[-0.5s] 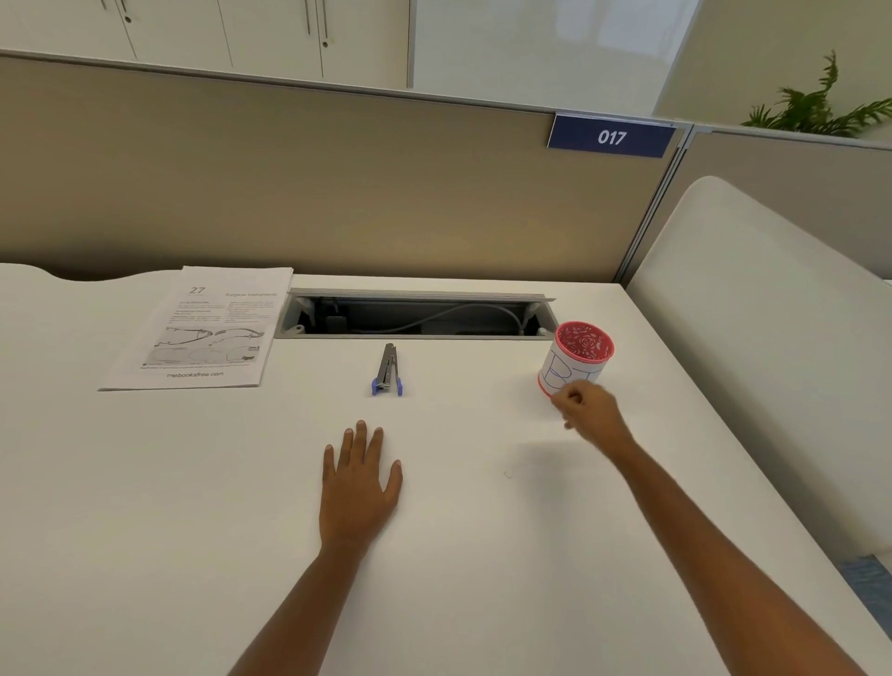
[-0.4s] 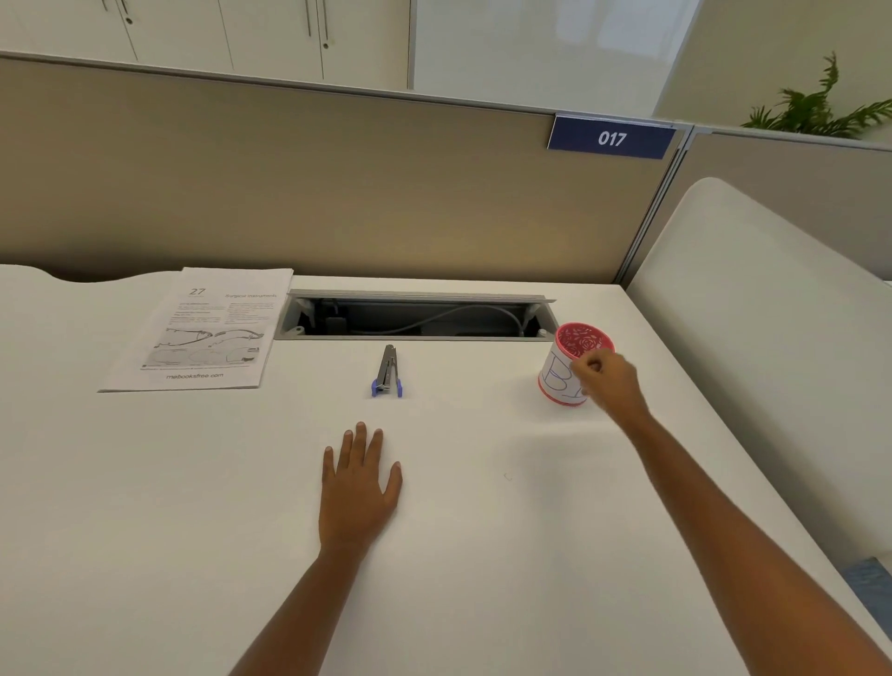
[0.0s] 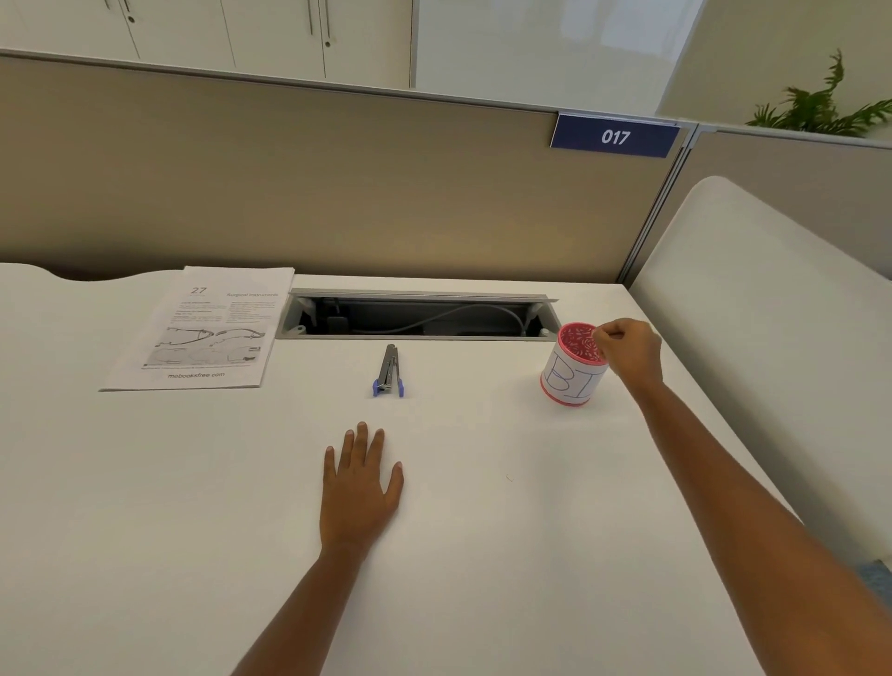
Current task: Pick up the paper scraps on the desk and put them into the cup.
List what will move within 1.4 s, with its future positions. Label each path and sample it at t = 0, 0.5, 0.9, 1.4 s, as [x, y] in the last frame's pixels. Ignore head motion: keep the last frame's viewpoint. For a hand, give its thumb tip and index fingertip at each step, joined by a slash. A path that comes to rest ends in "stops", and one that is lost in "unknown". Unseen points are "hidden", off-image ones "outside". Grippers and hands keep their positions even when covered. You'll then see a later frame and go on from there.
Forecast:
right hand: [605, 333]/[598, 337] [517, 477]/[511, 484] [520, 468]/[518, 477] [524, 458]/[531, 464]

